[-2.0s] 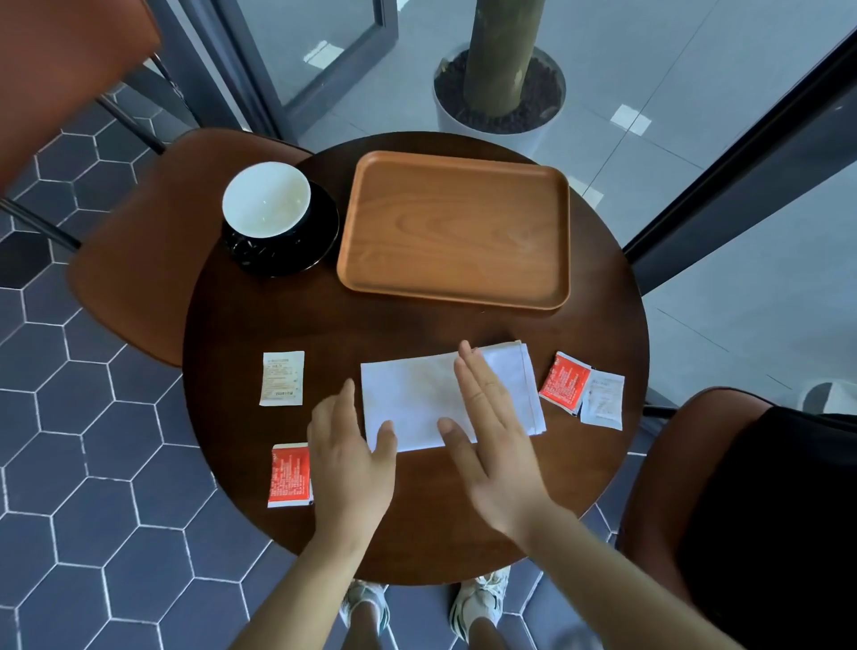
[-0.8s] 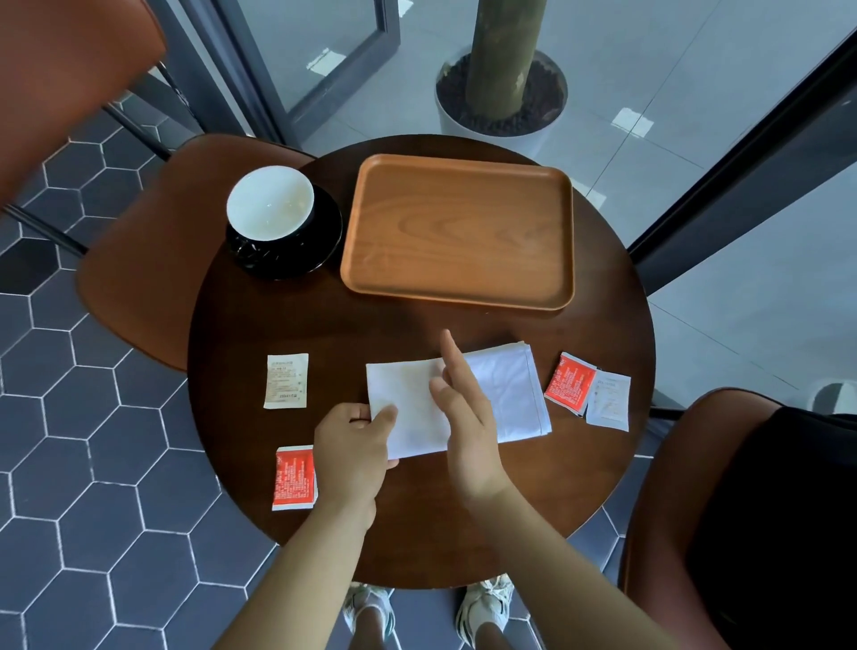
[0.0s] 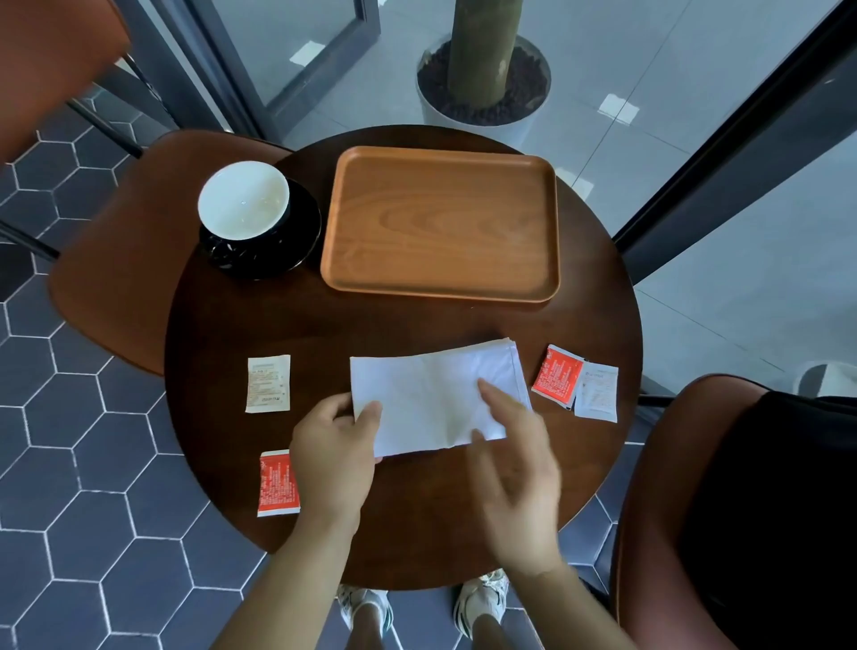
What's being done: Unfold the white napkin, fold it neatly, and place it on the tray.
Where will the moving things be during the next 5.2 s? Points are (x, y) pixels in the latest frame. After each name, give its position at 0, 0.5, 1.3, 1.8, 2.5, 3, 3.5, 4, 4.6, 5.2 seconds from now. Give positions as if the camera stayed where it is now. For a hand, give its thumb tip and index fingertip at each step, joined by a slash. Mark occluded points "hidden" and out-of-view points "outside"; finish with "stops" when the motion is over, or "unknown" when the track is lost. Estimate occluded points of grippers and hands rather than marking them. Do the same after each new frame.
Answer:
white cloth napkin: (437, 398) (448, 389) (478, 382) (476, 388) (479, 388) (471, 389) (473, 391) (468, 389) (434, 349) (368, 323)
left hand: (372, 397)/(367, 395) (396, 381)/(382, 372) (512, 419)/(507, 414) (475, 428)/(472, 395) (485, 412)/(454, 352) (469, 414)/(441, 369) (441, 402)/(433, 384) (435, 382)/(431, 359) (411, 380)/(387, 345) (338, 350)/(334, 310)
right hand: (478, 434)/(482, 389) (503, 410)/(511, 402) (533, 393)/(515, 411) (524, 383)/(514, 357) (494, 405)/(501, 353) (492, 387)/(495, 347) (497, 373)/(497, 345) (492, 379)/(509, 371) (464, 357)/(479, 357) (411, 353)/(417, 340)

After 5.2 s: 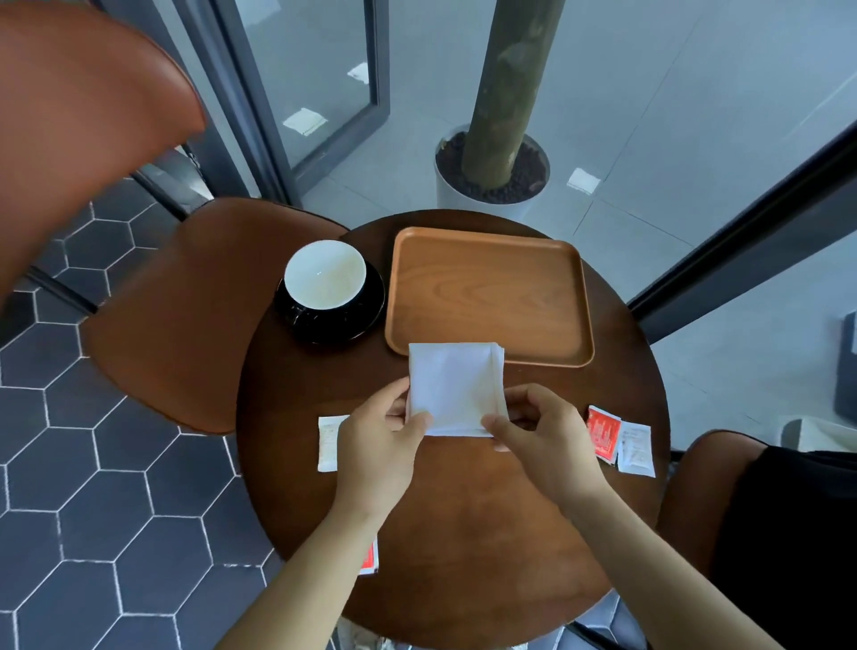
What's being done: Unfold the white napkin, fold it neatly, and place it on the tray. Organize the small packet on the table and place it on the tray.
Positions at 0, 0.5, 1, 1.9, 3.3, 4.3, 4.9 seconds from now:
white cloth napkin: (457, 389) (463, 324) (451, 306) (445, 288) (435, 264) stops
left hand: (424, 412)/(419, 376) (432, 339)/(437, 311) (435, 320)/(424, 292) (416, 327)/(424, 320) (419, 293)/(419, 280) (435, 319)/(429, 290) (423, 370)/(416, 342)
right hand: (488, 415)/(495, 403) (490, 346)/(497, 337) (478, 321)/(490, 303) (475, 316)/(474, 309) (461, 290)/(461, 285) (469, 307)/(471, 284) (488, 364)/(490, 338)

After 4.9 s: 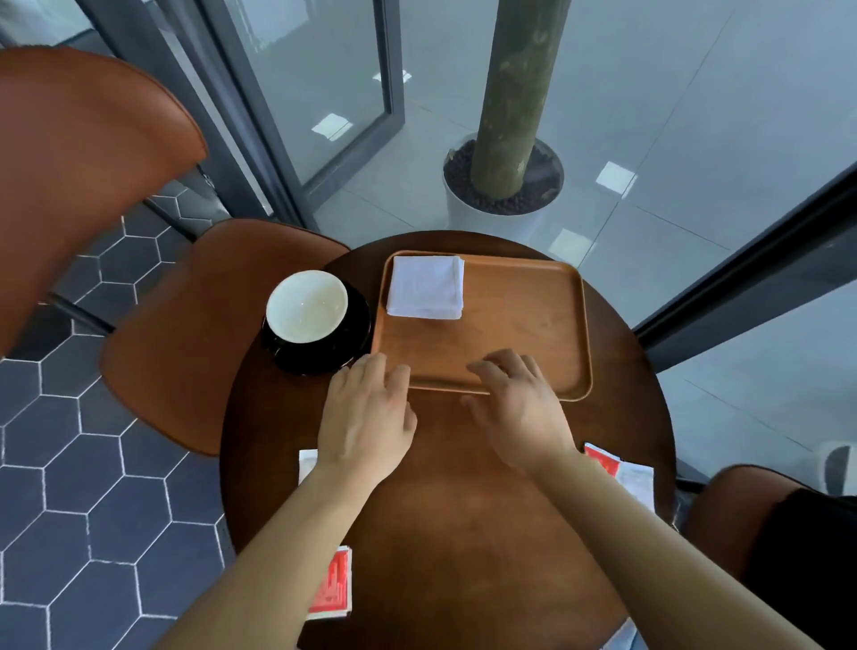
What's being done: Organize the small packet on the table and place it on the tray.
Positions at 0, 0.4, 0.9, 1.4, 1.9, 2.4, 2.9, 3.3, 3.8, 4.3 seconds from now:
red and black packet: (331, 583) (331, 583) (353, 564) (459, 538) (451, 538) (445, 511) (424, 490) (420, 496) (409, 502) hidden
red and black packet: (601, 462) (601, 462) (588, 483) (479, 497) (479, 496) (484, 505) (481, 522) (473, 528) (435, 515) (422, 519)
brown and white sugar packet: (308, 465) (320, 469) (333, 474) (453, 448) stops
brown and white sugar packet: (637, 484) (637, 484) (632, 483) (506, 461) (512, 478) stops
left hand: (402, 407)/(397, 376) (361, 487)/(357, 446) (377, 556)/(346, 489) (491, 535)/(460, 462) (470, 548)/(450, 510) (429, 531)/(429, 526) (404, 500)/(391, 471) (412, 524)/(403, 483) (390, 518)/(389, 481) (403, 520)/(402, 484)
right hand: (471, 401)/(475, 372) (486, 492)/(488, 456) (554, 513)/(577, 464) (486, 525)/(479, 472) (488, 534)/(483, 493) (509, 515)/(500, 511) (498, 502)/(497, 487) (496, 515)/(489, 492) (460, 499)/(462, 470) (441, 514)/(444, 495)

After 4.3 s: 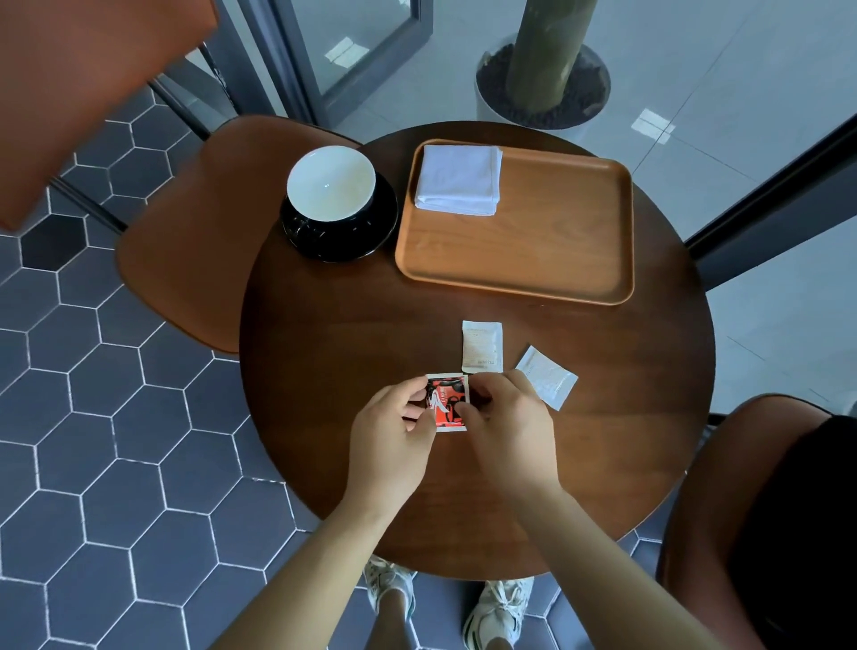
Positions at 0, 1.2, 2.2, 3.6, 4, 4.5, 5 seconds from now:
red and black packet: (447, 402) (444, 402) (441, 368) (430, 251) stops
left hand: (426, 407)/(425, 374) (425, 378)/(406, 351) (428, 357)/(431, 331) (408, 282)/(404, 267) (405, 286)/(403, 264) stops
right hand: (464, 405)/(468, 388) (484, 404)/(482, 390) (459, 366)/(455, 367) (446, 244)/(447, 243) (440, 242)/(447, 232) (437, 239)/(441, 228) (441, 242)/(441, 226)

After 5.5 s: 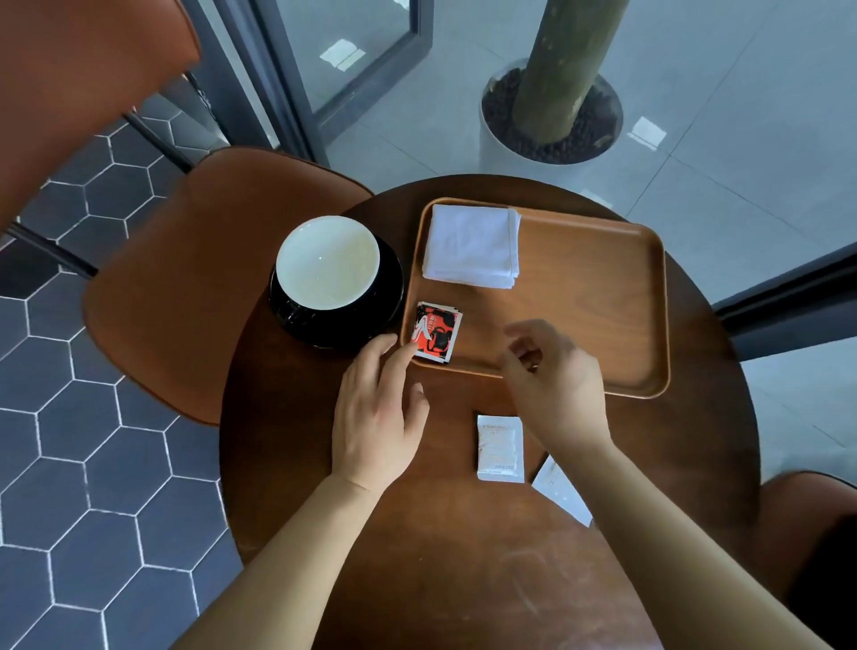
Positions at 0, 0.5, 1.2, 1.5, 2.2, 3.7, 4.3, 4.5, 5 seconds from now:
brown and white sugar packet: (499, 448) (499, 448) (505, 449) (514, 441) (479, 457) (475, 461) (474, 462) (474, 462) (470, 456)
brown and white sugar packet: (561, 489) (565, 478) (561, 488) (586, 488) (596, 477) (589, 481) (583, 500) (575, 507) (502, 473)
left hand: (411, 386)/(407, 349) (490, 459)/(475, 410) (539, 477)/(486, 427) (510, 463)/(499, 445) (461, 444)/(455, 408) (470, 495)/(465, 455) (462, 493)/(466, 453) (462, 495)/(465, 453) (457, 495)/(462, 463)
right hand: (511, 352)/(502, 342) (552, 484)/(562, 447) (552, 534)/(570, 495) (589, 510)/(587, 500) (627, 480)/(618, 458) (596, 500)/(614, 464) (595, 510)/(600, 446) (598, 513)/(580, 476) (514, 472)/(524, 432)

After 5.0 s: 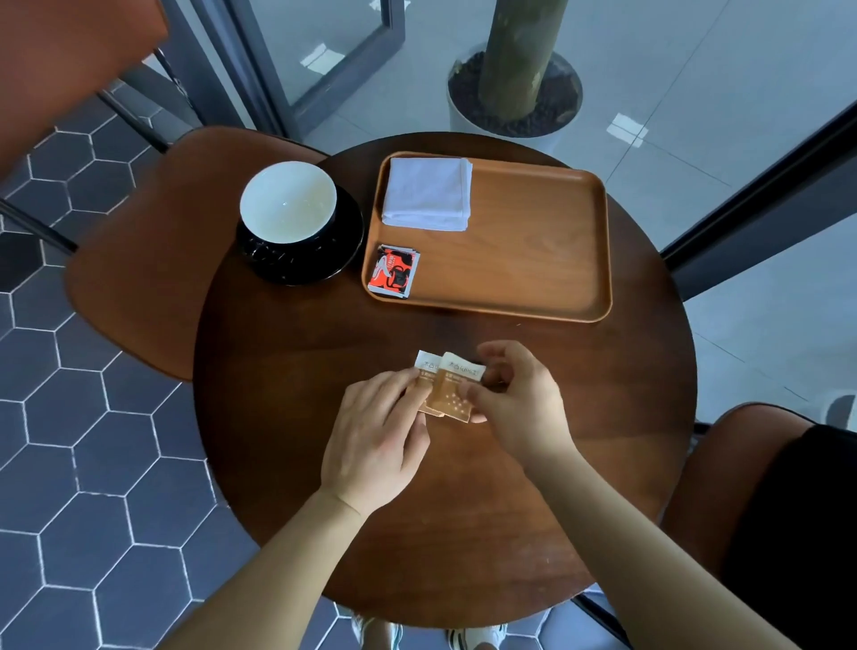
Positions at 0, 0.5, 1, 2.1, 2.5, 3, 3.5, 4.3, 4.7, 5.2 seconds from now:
brown and white sugar packet: (455, 387) (439, 385) (441, 387) (451, 271) (442, 275) (436, 273) stops
left hand: (416, 411)/(422, 386) (409, 393)/(397, 356) (425, 375)/(425, 366) (385, 310)/(396, 285) (392, 311)/(398, 282) (389, 309)/(393, 285) (385, 311)/(389, 283) (390, 296)/(393, 275) stops
right hand: (468, 388)/(476, 352) (455, 384)/(464, 365) (454, 386)/(461, 362) (462, 255)/(467, 265) (454, 260)/(456, 265) (448, 271)/(453, 261) (441, 281)/(452, 256) (420, 266)/(427, 242) (424, 269)/(436, 237) (445, 278)/(455, 257)

